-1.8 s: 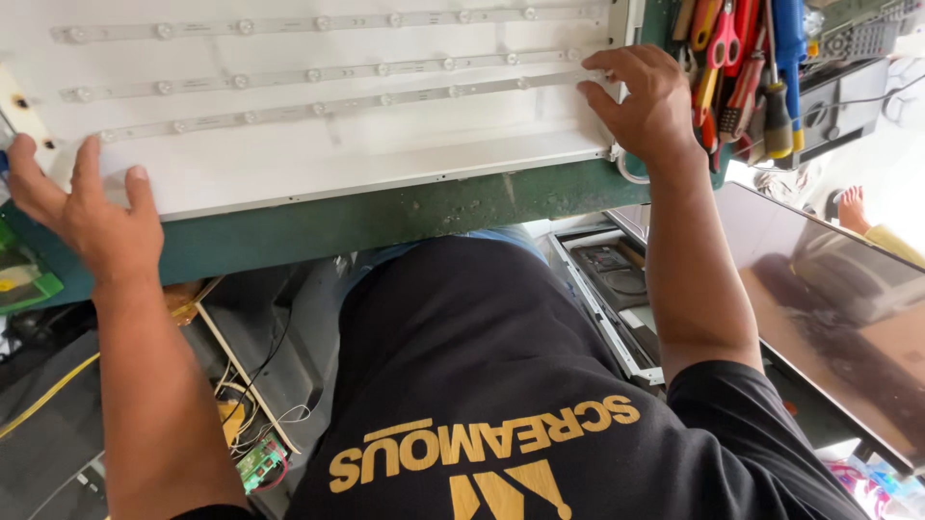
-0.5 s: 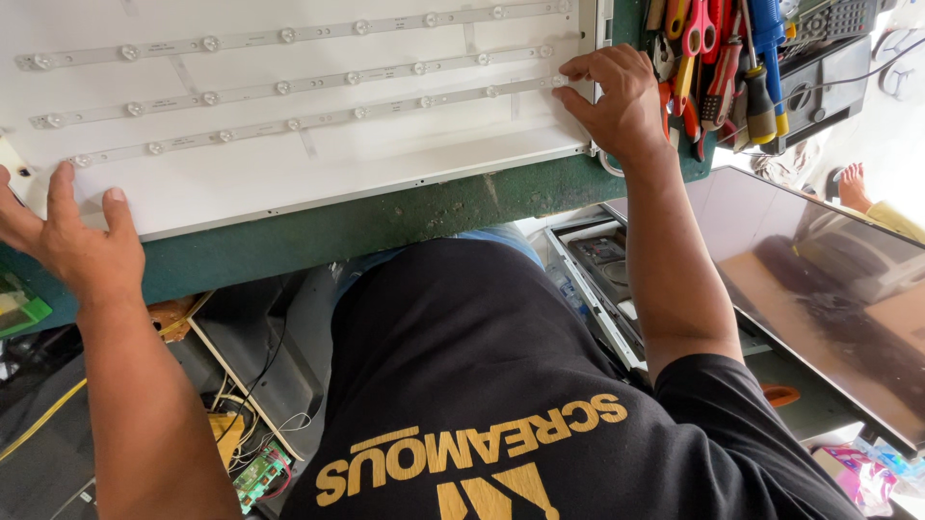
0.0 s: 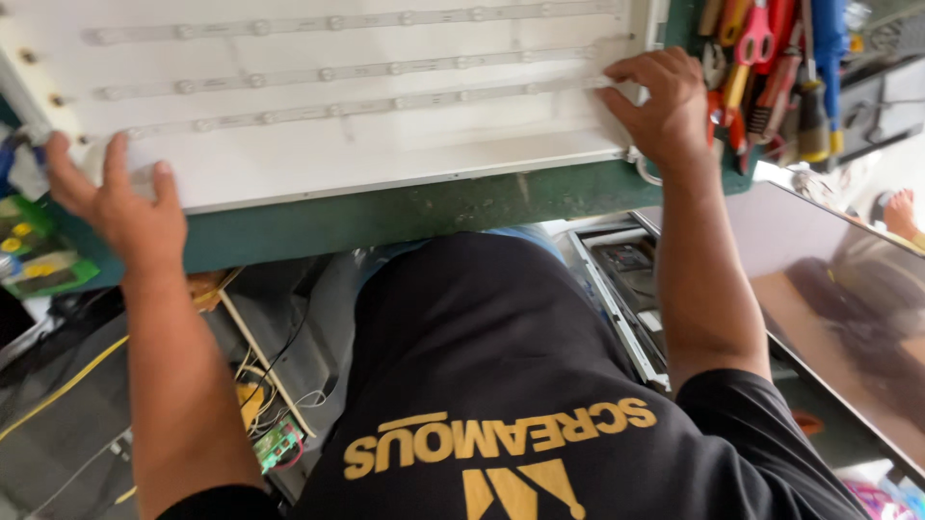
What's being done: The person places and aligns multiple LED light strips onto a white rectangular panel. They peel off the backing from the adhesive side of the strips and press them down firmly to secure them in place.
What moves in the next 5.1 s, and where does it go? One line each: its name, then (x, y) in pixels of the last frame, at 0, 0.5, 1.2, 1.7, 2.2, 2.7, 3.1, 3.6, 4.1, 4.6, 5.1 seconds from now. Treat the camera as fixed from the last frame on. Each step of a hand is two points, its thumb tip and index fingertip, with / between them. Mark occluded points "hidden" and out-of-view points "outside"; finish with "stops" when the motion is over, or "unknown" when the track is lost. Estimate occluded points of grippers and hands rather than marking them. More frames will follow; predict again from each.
left hand: (158, 161)/(129, 142) (155, 155)/(118, 139) (385, 113)/(386, 84) (376, 108)/(384, 98) stops
right hand: (601, 85)/(613, 78) (601, 88)/(614, 78) (598, 86)/(613, 77) (599, 88)/(610, 76) (598, 82)/(609, 66) (682, 64)/(684, 58) (644, 74)/(651, 68) (644, 77)/(651, 72) (625, 79)/(634, 75) (632, 77)/(638, 61) (617, 81)/(621, 76)

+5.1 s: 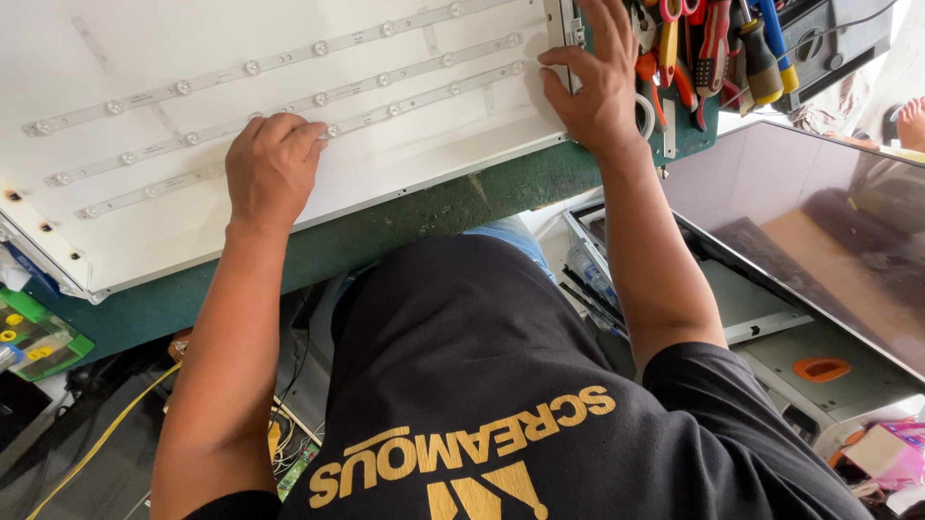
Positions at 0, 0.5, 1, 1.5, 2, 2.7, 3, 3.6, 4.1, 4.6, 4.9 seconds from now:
left hand: (314, 139)/(318, 133) (313, 138)/(319, 130) (311, 137)/(320, 131) (312, 138)/(321, 130) (316, 141)/(320, 130) (319, 139)/(320, 127) (315, 139)/(316, 125) (285, 194)/(229, 165) (269, 202)/(229, 174) (224, 216)/(162, 185) (129, 233)/(65, 217)
right hand: (546, 66)/(548, 60) (523, 65)/(525, 58) (616, 49)/(614, 24) (517, 69)/(520, 62) (513, 72)/(518, 61) (514, 70)/(520, 60) (518, 69)/(520, 60) (625, 58)/(611, 43) (485, 123)/(471, 92) (477, 126)/(463, 93) (464, 126)/(459, 79)

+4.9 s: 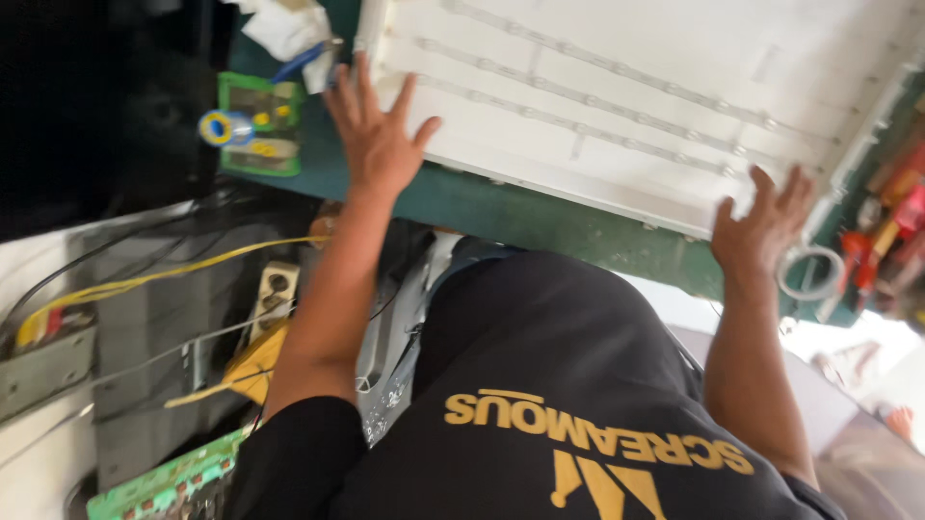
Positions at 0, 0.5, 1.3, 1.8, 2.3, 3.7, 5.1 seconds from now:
white LED strip with round lenses: (639, 74) (639, 74) (639, 74) (639, 74) (639, 74) (619, 67) outside
left hand: (440, 116)/(414, 74) (518, 152)/(495, 90) (583, 168)/(563, 115) (577, 174)/(561, 116) (583, 168)/(551, 110) (501, 32)/(496, 14) outside
right hand: (731, 203)/(752, 170) (641, 180)/(661, 134) (638, 170)/(652, 125) (700, 190)/(729, 150) (725, 216)/(738, 172) (732, 310)/(719, 318) (775, 230)/(759, 248)

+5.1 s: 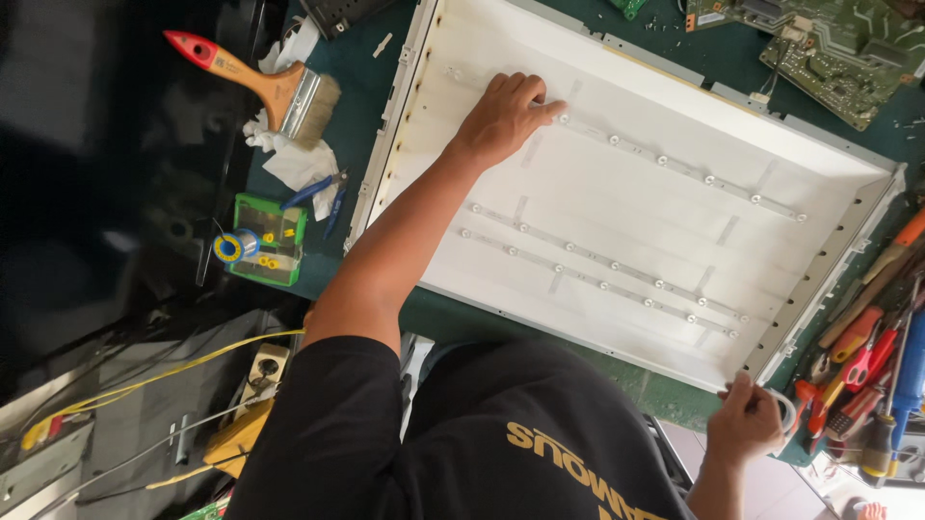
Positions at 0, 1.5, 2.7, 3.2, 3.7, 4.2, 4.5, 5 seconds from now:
white LED strip with round lenses: (590, 256) (559, 239) (562, 192) (562, 192) (571, 196) (608, 209) stops
left hand: (539, 110)/(551, 111) (521, 245)/(504, 200) (540, 217)/(501, 163) (537, 217)/(500, 162) (539, 219)/(504, 163) (535, 224)/(503, 165) (528, 224)/(504, 166) (513, 213)/(502, 162)
right hand: (750, 372)/(735, 383) (682, 280)/(689, 283) (698, 248)/(704, 250) (700, 247)/(705, 248) (711, 248)/(718, 252) (767, 292)/(784, 283) (770, 286)/(788, 274) (762, 272)/(779, 266)

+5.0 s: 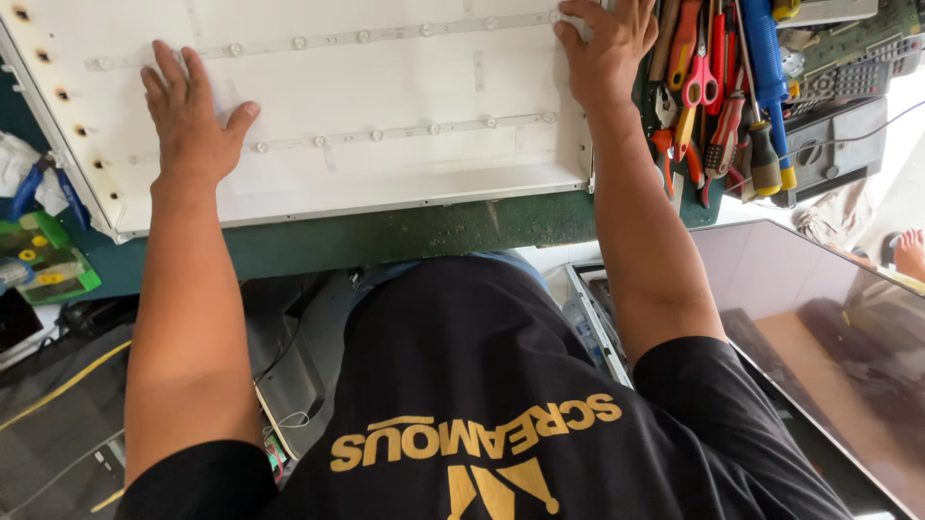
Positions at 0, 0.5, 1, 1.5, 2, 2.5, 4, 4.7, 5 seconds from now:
white LED strip with round lenses: (325, 40) (336, 50) (347, 93) (327, 90) (339, 84) (309, 85) (319, 95) stops
left hand: (249, 103)/(186, 49) (261, 109)/(205, 57) (279, 137)/(233, 95) (260, 141)/(205, 88) (252, 140)/(186, 96) (244, 138)/(182, 96) (251, 154)/(193, 108) (250, 150)/(193, 105) (243, 146)/(183, 101)
right hand: (556, 26)/(566, 6) (555, 43)/(559, 32) (583, 78)/(602, 60) (578, 68)/(598, 48) (556, 69)/(557, 42) (551, 74)/(553, 51) (556, 79)/(555, 72) (552, 77)/(551, 70) (553, 71)/(551, 65)

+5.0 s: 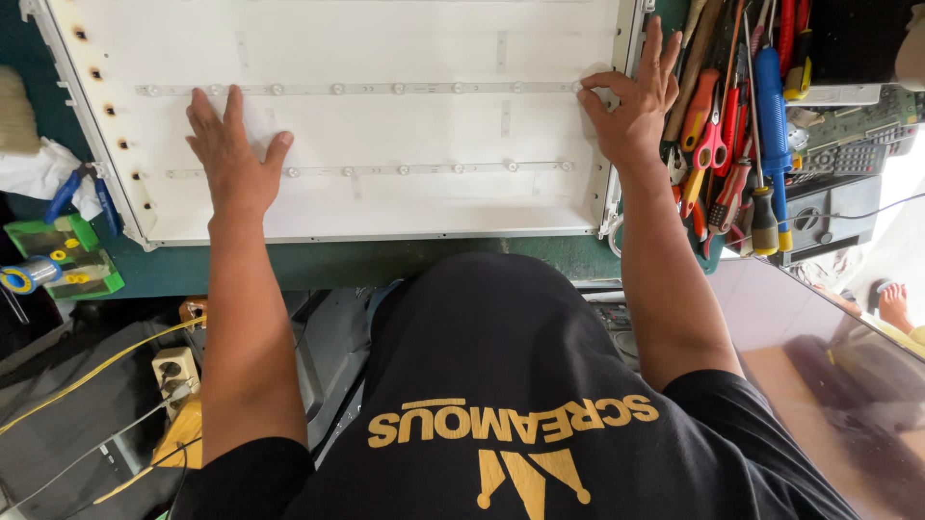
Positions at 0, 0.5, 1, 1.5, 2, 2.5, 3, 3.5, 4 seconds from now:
white LED strip with round lenses: (361, 90) (361, 86) (344, 89) (370, 83) (396, 134) (432, 291) (220, 503) outside (269, 431)
left hand: (284, 134)/(232, 88) (285, 129)/(233, 84) (260, 129)/(234, 109) (334, 83)/(329, 75) (316, 174)/(306, 161) (402, 372)/(406, 345) (327, 444)/(322, 420) (312, 472)/(299, 450) (348, 408)/(325, 370)
right hand: (582, 89)/(581, 83) (586, 91)/(585, 76) (619, 243)/(620, 246) (539, 325)/(545, 324) (594, 302)/(598, 299) (690, 240)/(689, 235) (667, 231)/(680, 217) (673, 228)/(689, 217) (721, 202)/(716, 186)

